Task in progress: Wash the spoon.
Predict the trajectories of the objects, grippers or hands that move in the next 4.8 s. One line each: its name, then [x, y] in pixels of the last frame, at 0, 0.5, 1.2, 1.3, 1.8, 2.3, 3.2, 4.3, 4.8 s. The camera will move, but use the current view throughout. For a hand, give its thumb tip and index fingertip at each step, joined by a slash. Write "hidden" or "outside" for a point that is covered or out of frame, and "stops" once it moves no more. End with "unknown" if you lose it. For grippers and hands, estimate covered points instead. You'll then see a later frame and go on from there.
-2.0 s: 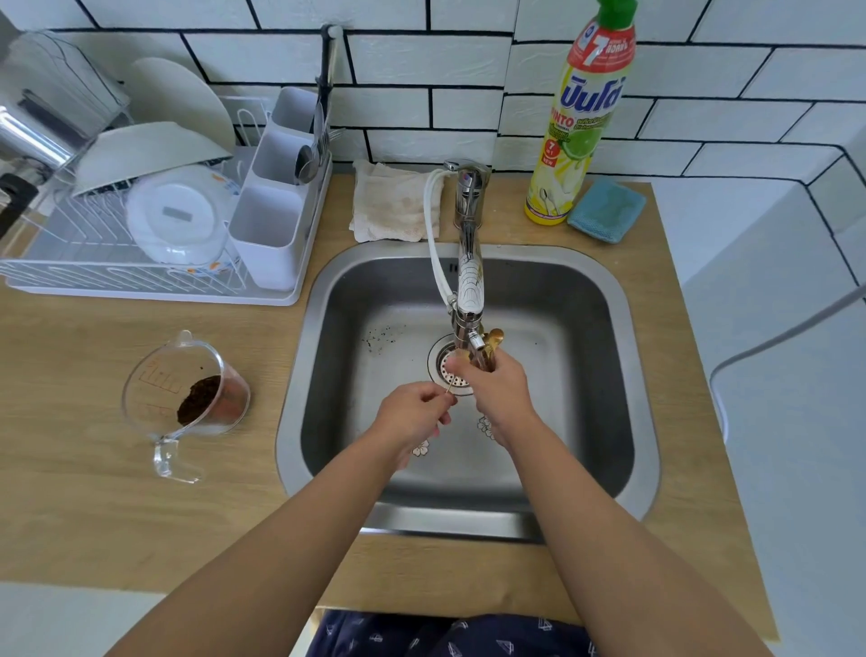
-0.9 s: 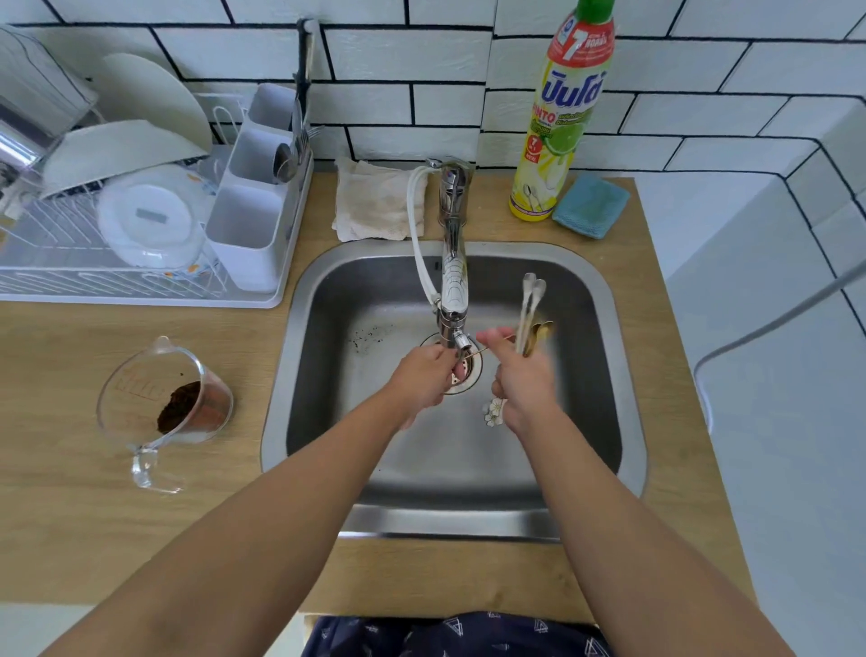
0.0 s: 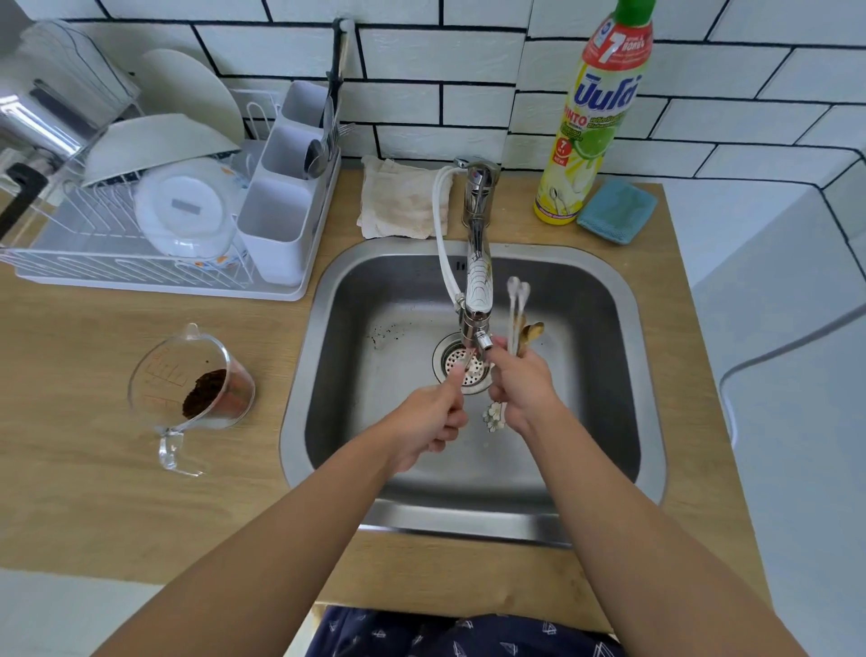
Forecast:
bunch of small gold and silver spoons: [511, 350] [494, 358] [486, 360] [468, 364] [494, 355] [506, 348] [544, 341] [495, 362] [469, 369]
small gold spoon: hidden [442, 400] [440, 391] [436, 393] [442, 388] [445, 395] [496, 340] hidden hidden
left hand: [463, 362]/[453, 403] [447, 368]/[457, 406] [426, 403]/[407, 430] [426, 402]/[406, 428] [426, 404]/[402, 427] [437, 403]/[420, 422] [488, 341]/[490, 352] [480, 403]/[463, 404] [476, 386]/[472, 405]
right hand: [478, 346]/[484, 343] [460, 355]/[467, 353] [447, 354]/[457, 356] [432, 368]/[445, 358] [472, 344]/[463, 349] [480, 342]/[473, 343] [518, 324]/[506, 337] [480, 353]/[486, 368] [453, 350]/[444, 380]

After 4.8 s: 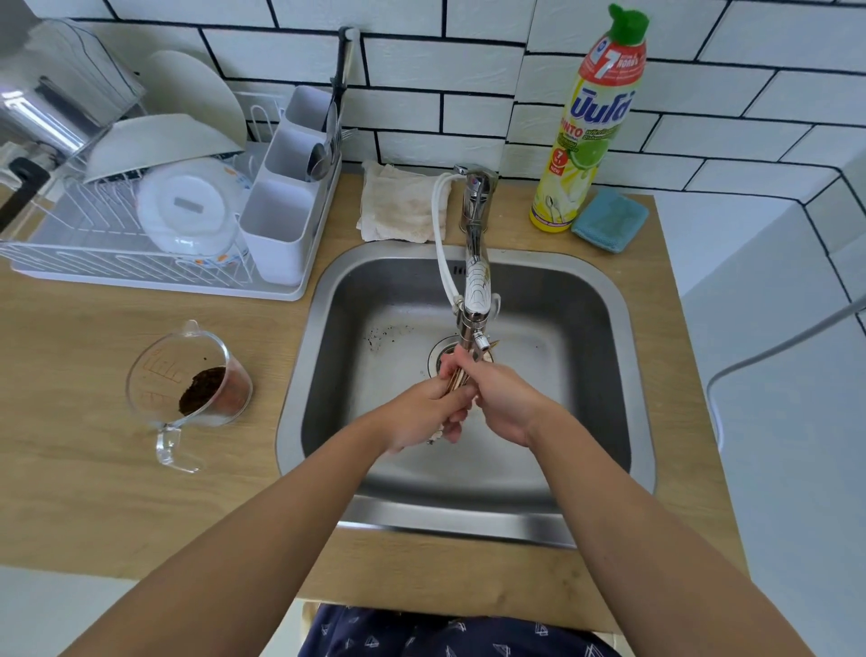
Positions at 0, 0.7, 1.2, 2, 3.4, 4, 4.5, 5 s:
bunch of small gold and silver spoons: [465, 371] [440, 385] [444, 385] [446, 397] [510, 340] [486, 353] [427, 381] [431, 385]
left hand: [472, 387]/[468, 406] [450, 401]/[457, 417] [457, 394]/[468, 411] [460, 404]/[474, 423] [471, 357]/[477, 370] [454, 379]/[441, 388] [422, 396]/[399, 406] [437, 394]/[429, 418]
right hand: [450, 352]/[441, 381] [464, 365]/[462, 358] [472, 357]/[464, 369] [474, 345]/[472, 325] [518, 320]/[514, 323] [513, 308]/[503, 324] [443, 346]/[436, 356] [452, 360]/[455, 355]

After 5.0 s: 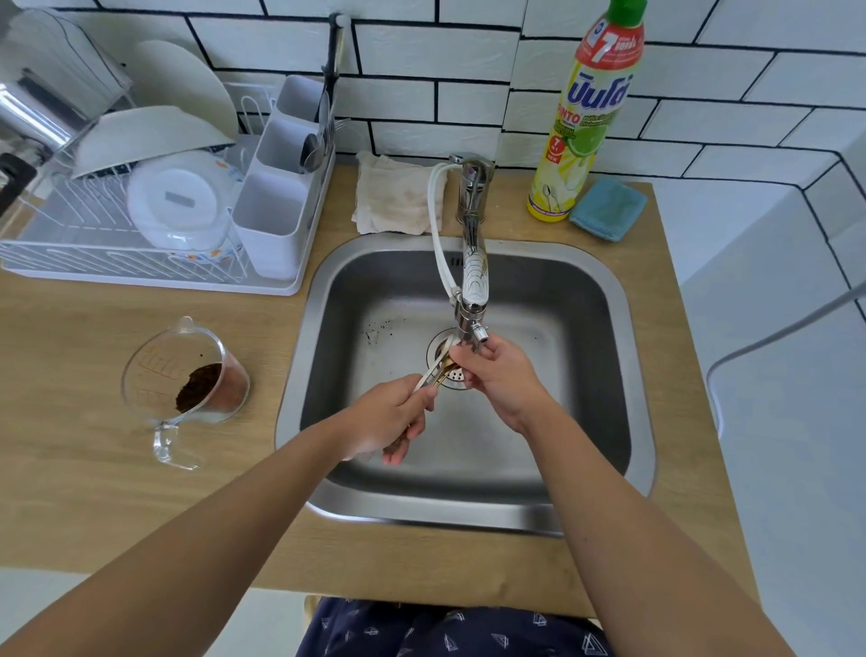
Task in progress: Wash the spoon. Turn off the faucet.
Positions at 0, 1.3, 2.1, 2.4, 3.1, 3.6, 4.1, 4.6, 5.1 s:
bunch of small gold and silver spoons: [430, 378] [510, 326] [426, 375] [390, 335] [386, 367] [389, 346] [396, 346] [358, 308] [384, 374]
left hand: [436, 387]/[428, 411] [497, 347]/[476, 359] [416, 391]/[402, 418] [391, 360]/[387, 383] [376, 423]/[365, 398] [388, 365]/[376, 380] [394, 366]/[383, 379] [372, 336]/[369, 355] [387, 395]/[370, 398]
right hand: [450, 352]/[454, 347] [525, 309]/[527, 301] [449, 340]/[443, 339] [534, 317]/[525, 323] [503, 367]/[509, 348] [492, 196]/[452, 158] [507, 231]/[481, 191] [551, 310]/[561, 323] [504, 374]/[506, 362]

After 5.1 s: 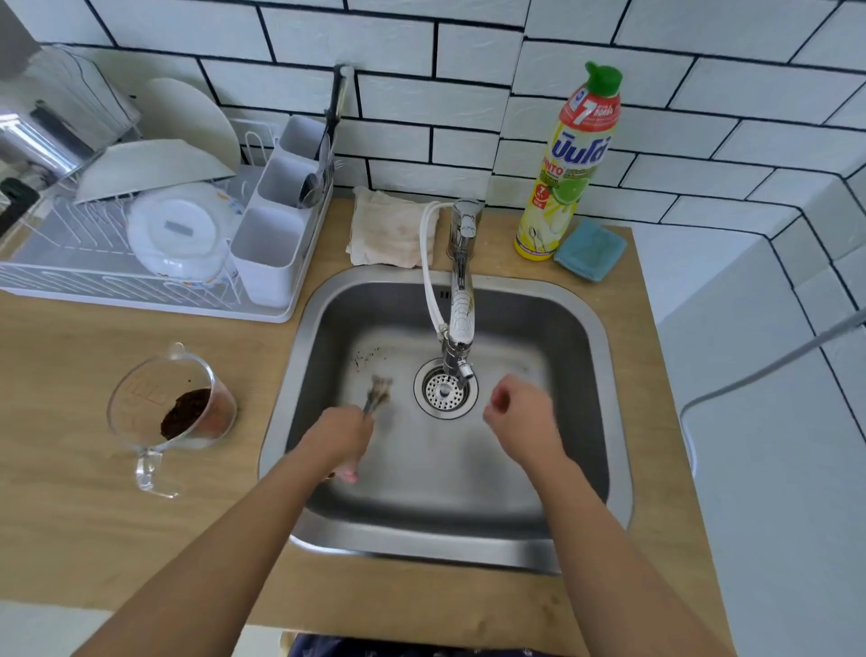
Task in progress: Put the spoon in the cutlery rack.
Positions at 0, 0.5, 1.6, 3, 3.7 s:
bunch of small gold and silver spoons: [371, 404] [380, 377] [479, 401] [349, 120] [308, 212]
left hand: [373, 425]/[356, 427] [375, 394]/[364, 410] [458, 406]/[453, 437] [156, 140]/[226, 146] [217, 170]/[250, 174]
right hand: [489, 407]/[490, 396] [490, 408]/[495, 405] [479, 378]/[467, 385] [334, 105]/[318, 140] [284, 226]/[293, 236]

